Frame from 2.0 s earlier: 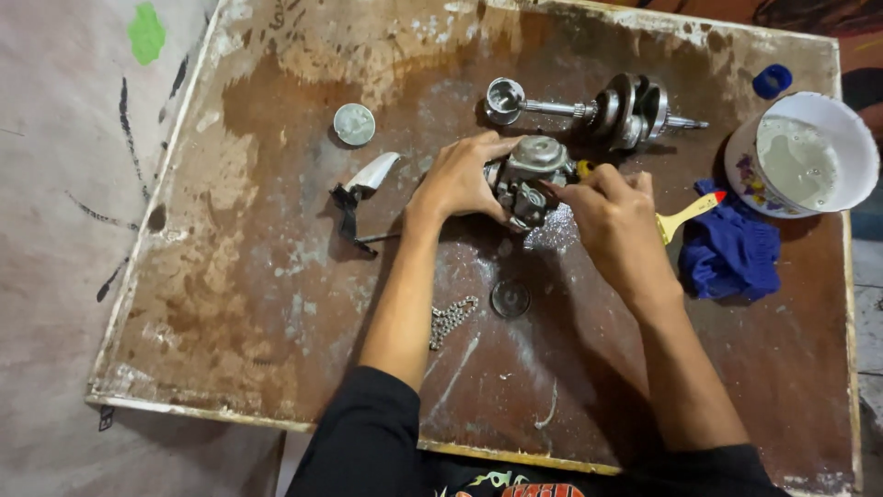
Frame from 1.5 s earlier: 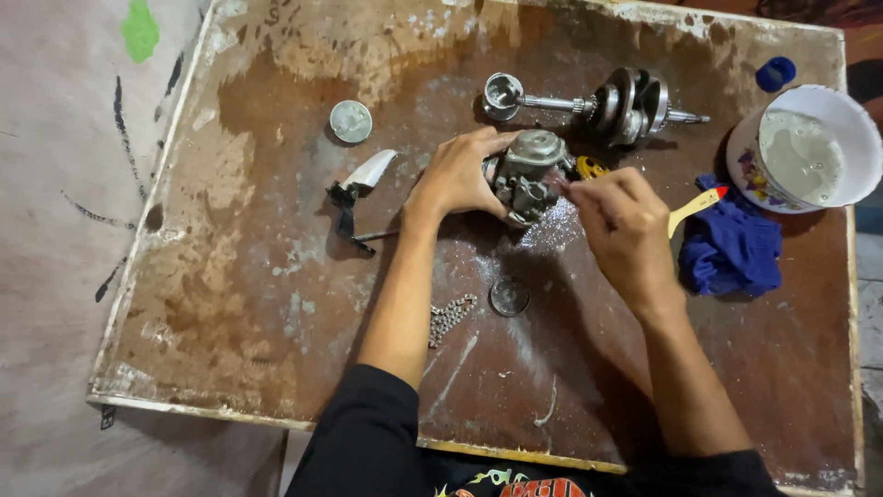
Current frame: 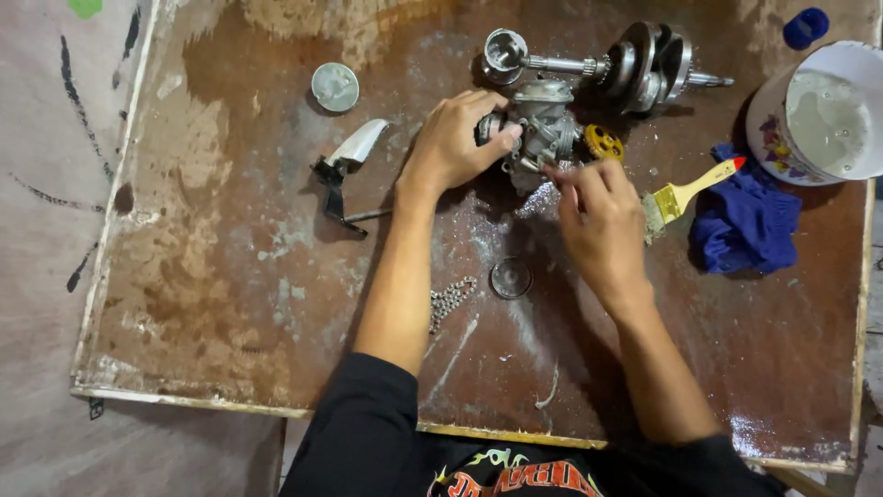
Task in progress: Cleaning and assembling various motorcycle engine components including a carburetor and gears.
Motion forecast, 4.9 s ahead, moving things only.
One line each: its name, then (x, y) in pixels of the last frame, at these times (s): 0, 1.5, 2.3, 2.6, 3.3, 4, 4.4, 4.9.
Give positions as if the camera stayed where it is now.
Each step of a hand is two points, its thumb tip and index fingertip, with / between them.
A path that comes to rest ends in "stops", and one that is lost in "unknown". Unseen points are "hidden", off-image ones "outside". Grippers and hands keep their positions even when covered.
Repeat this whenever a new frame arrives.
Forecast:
grey metal carburetor: (535, 133) (538, 102) (541, 99) (541, 98) (540, 100) (545, 95) stops
reddish-brown rolled sandpaper: (552, 173) (571, 144) (573, 185) (586, 203) (568, 152) (560, 161) (597, 155) (569, 135)
left hand: (520, 129)/(505, 101) (547, 95)/(508, 115) (549, 96)/(510, 100) (547, 99)/(505, 105) (551, 97)/(501, 96) (549, 90)/(504, 99) stops
right hand: (569, 187)/(569, 181) (564, 154)/(578, 129) (561, 184)/(568, 150) (568, 196)/(577, 160) (567, 142)/(568, 134) (554, 160)/(547, 137) (594, 146)/(579, 127) (576, 146)/(565, 130)

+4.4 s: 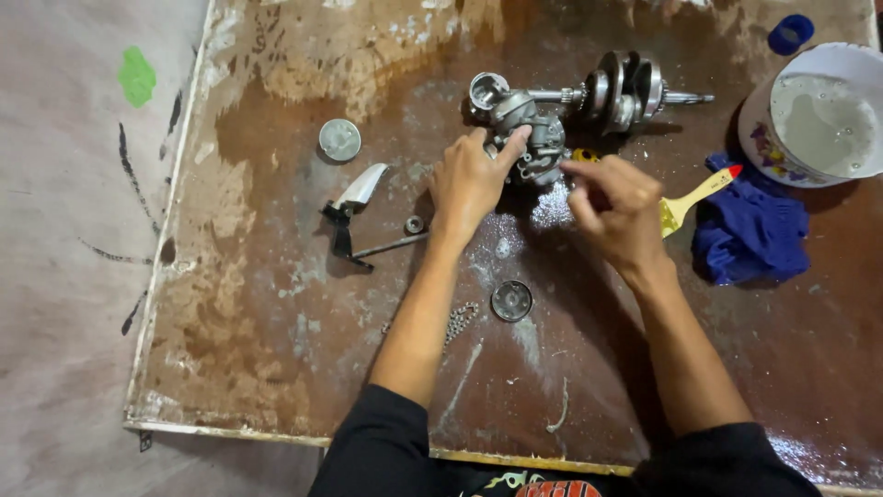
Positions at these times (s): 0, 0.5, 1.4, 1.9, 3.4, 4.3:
grey metal carburetor: (526, 138) (526, 138) (528, 135) (526, 139) (514, 169) (509, 179)
reddish-brown rolled sandpaper: (588, 191) (558, 175) (540, 183) hidden (523, 120) hidden
left hand: (526, 135)/(492, 148) (530, 133)/(495, 144) (528, 130)/(492, 141) (526, 132)/(492, 147) (539, 214)/(500, 116) (539, 213)/(481, 141)
right hand: (583, 182)/(567, 167) (567, 184)/(553, 170) (546, 194)/(540, 178) (582, 152)/(584, 155) (527, 125)/(526, 115) (503, 116)/(514, 129)

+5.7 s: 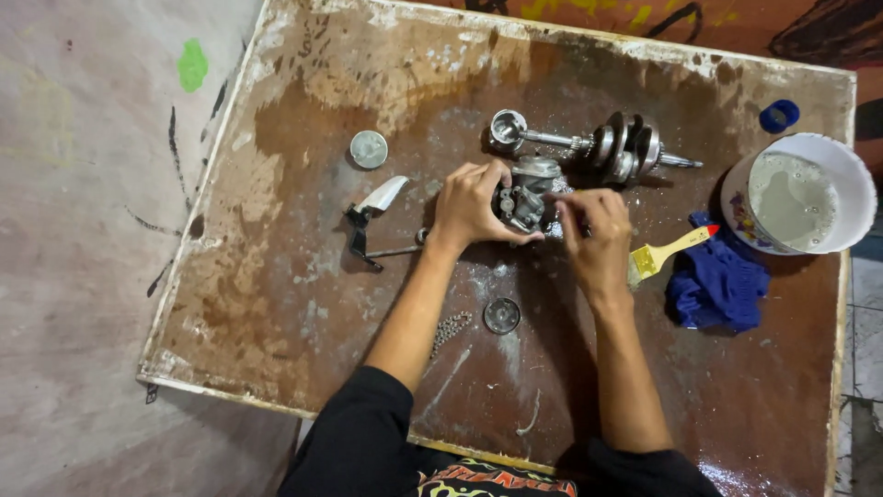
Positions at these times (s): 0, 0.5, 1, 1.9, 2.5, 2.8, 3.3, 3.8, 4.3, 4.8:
grey metal carburetor: (527, 197) (527, 195) (526, 196) (539, 191) (546, 195) (551, 202) (542, 199) (548, 201) (551, 220) (533, 196)
reddish-brown rolled sandpaper: (557, 202) (545, 195) (550, 200) (582, 263) (586, 341) (592, 337) (582, 322) (585, 324) (591, 329) (584, 320)
left hand: (542, 236)/(505, 181) (540, 235)/(504, 182) (538, 235)/(505, 182) (568, 226)/(507, 168) (574, 222)/(514, 187) (571, 238)/(512, 188) (558, 231)/(509, 191) (555, 196)/(523, 192) (543, 215)/(500, 183) (543, 225)/(506, 190)
right hand: (563, 207)/(566, 201) (552, 202)/(551, 190) (553, 209)/(556, 199) (589, 277)/(593, 259) (590, 355)/(590, 331) (593, 348)/(607, 313) (586, 336)/(601, 309) (588, 338)/(599, 319) (591, 340)/(603, 324) (585, 336)/(594, 321)

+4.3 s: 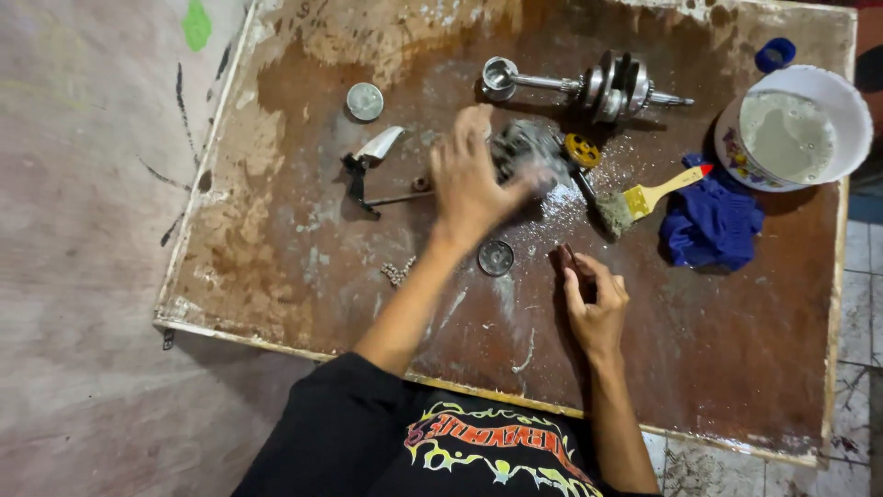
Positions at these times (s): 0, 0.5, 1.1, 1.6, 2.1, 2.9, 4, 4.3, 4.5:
grey metal carburetor: (526, 155) (512, 137) (490, 131) (479, 130) stops
reddish-brown rolled sandpaper: (568, 262) (563, 256) (553, 231) (503, 140) (516, 129) (506, 125) (524, 114) (526, 119) (513, 119)
left hand: (517, 149)/(477, 122) (521, 163)/(487, 133) (505, 138)/(492, 140) (493, 136)/(488, 136) (494, 132)/(488, 133) (493, 128)/(487, 126) (498, 130)/(486, 139) stops
right hand: (569, 273)/(579, 256) (564, 271)/(573, 256) (559, 238)/(561, 229) (518, 145)/(510, 132) (528, 132)/(527, 129) (511, 125)/(513, 125) (531, 115)/(526, 110) (529, 118)/(524, 117) (523, 122)/(522, 114)

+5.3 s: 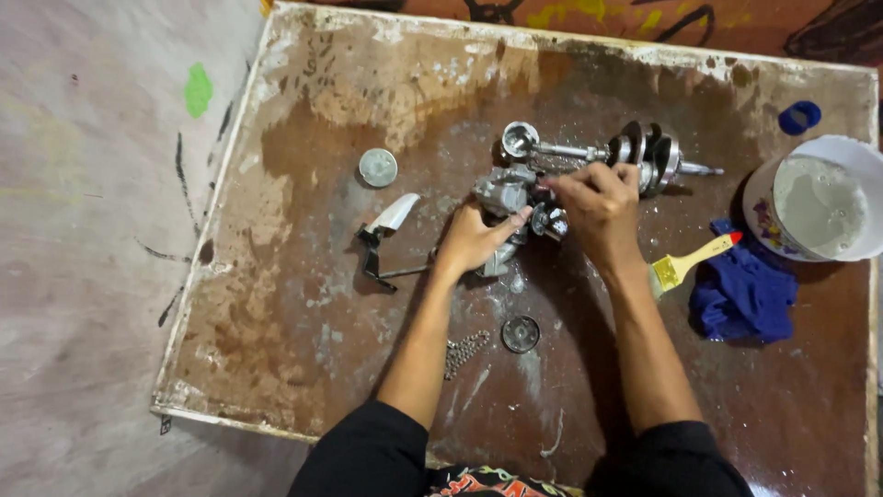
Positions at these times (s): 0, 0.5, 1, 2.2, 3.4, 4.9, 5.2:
reddish-brown rolled sandpaper: (546, 184) (544, 179) (551, 177) (583, 201) (659, 232) stops
yellow paintbrush with red tip: (684, 264) (684, 264) (684, 264) (684, 264) (671, 249) (876, 162) outside
right hand: (553, 190)/(548, 187) (544, 178)/(549, 171) (546, 174)/(564, 186) (593, 205)/(592, 201) (666, 269)/(673, 271) (820, 188)/(849, 190) outside

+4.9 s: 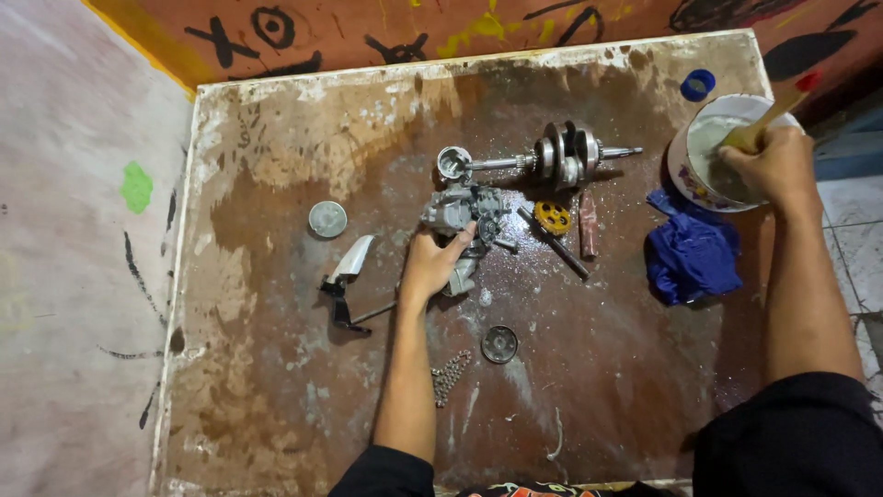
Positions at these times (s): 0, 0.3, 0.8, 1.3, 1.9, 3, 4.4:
yellow paintbrush with red tip: (757, 128) (820, 114) (849, 112) (832, 103) (767, 142) (526, 207) (517, 220)
left hand: (473, 228)/(461, 226) (473, 228)/(462, 224) (473, 227)/(462, 225) (477, 228)/(464, 220) (473, 231)/(462, 245) (468, 234)/(460, 226) (471, 232)/(460, 223)
right hand: (723, 158)/(748, 155) (792, 111)/(779, 112) (825, 85)/(793, 120) (837, 98)/(790, 94) (748, 157)/(768, 137) (527, 181)/(511, 203) (492, 217)/(491, 201)

